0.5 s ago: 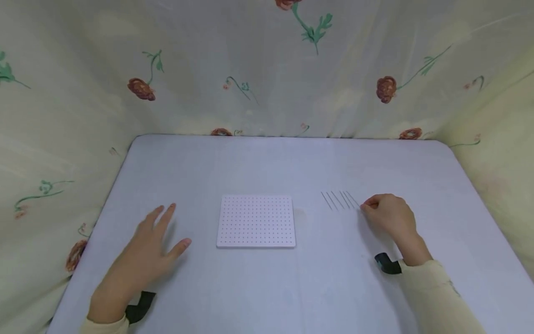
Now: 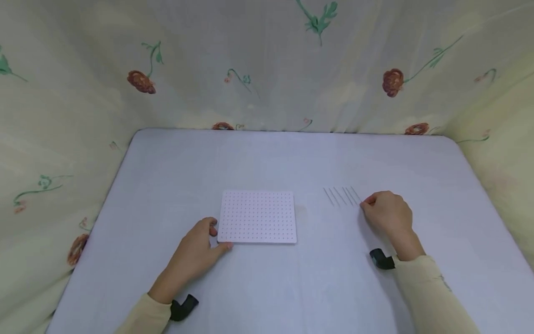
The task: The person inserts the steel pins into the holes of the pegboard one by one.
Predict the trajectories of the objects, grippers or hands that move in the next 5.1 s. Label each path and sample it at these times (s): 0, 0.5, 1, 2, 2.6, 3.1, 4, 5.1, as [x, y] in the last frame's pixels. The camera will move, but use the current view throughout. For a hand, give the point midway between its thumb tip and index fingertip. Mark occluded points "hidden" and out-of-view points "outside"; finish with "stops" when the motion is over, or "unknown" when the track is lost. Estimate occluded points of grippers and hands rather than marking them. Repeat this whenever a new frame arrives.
thin steel pin: [356, 194] [356, 193] [357, 193] [348, 174] [335, 180] [314, 185] [278, 200] [270, 205]
right hand: [364, 203] [363, 207] [363, 203] [353, 184] [346, 178] [323, 185] [287, 194] [278, 200]

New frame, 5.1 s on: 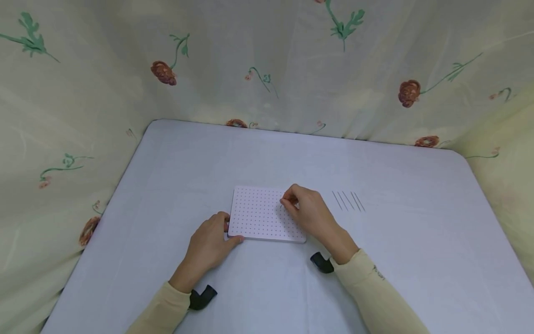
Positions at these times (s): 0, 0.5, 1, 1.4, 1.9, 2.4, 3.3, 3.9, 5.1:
right hand: [288, 199] [287, 202] [286, 203] [286, 203] [290, 205] [370, 185] [367, 209] [365, 213] [374, 192]

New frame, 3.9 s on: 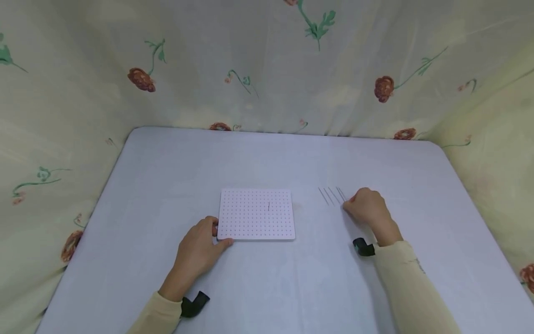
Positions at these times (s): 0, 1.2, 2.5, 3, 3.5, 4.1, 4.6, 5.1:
thin steel pin: [344, 195] [347, 187] [323, 188] [296, 197] [280, 204] [274, 208] stops
right hand: [351, 207] [358, 185] [333, 183] [307, 193] [290, 198] [283, 201] [281, 201] [279, 203]

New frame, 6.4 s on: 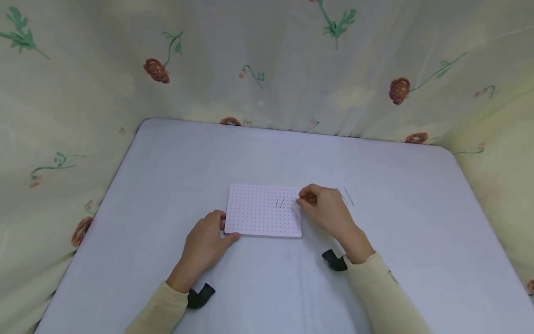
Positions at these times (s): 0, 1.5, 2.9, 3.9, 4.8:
right hand: [303, 198] [360, 204] [354, 206] [361, 200] [362, 190]

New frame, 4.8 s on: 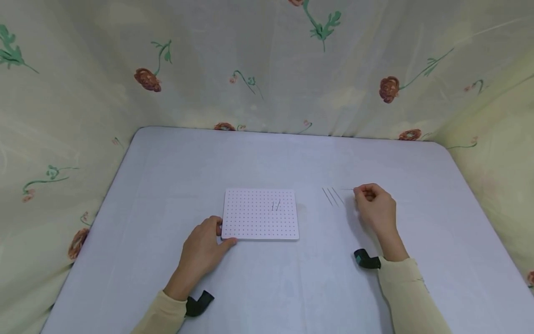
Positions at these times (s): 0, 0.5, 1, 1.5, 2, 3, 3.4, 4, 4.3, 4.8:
thin steel pin: [345, 189] [350, 186] [344, 184] [336, 182] [327, 182] [302, 188] [294, 192] [286, 197] stops
right hand: [358, 189] [359, 184] [354, 180] [345, 178] [337, 177] [309, 182] [301, 187] [294, 191] stops

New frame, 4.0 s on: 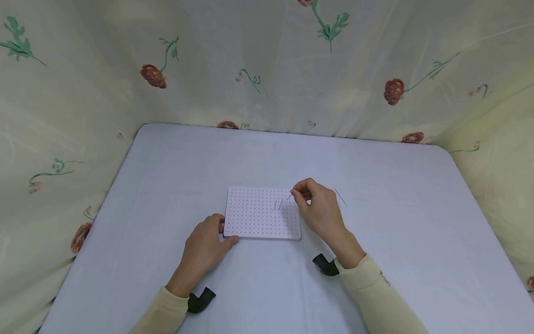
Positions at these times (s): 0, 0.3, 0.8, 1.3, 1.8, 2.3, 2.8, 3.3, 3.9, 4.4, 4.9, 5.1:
thin steel pin: [289, 197] [287, 198] [287, 200] [286, 202] [285, 203] [285, 204] stops
right hand: [297, 191] [296, 192] [295, 194] [294, 196] [293, 197] [292, 198] [292, 199] stops

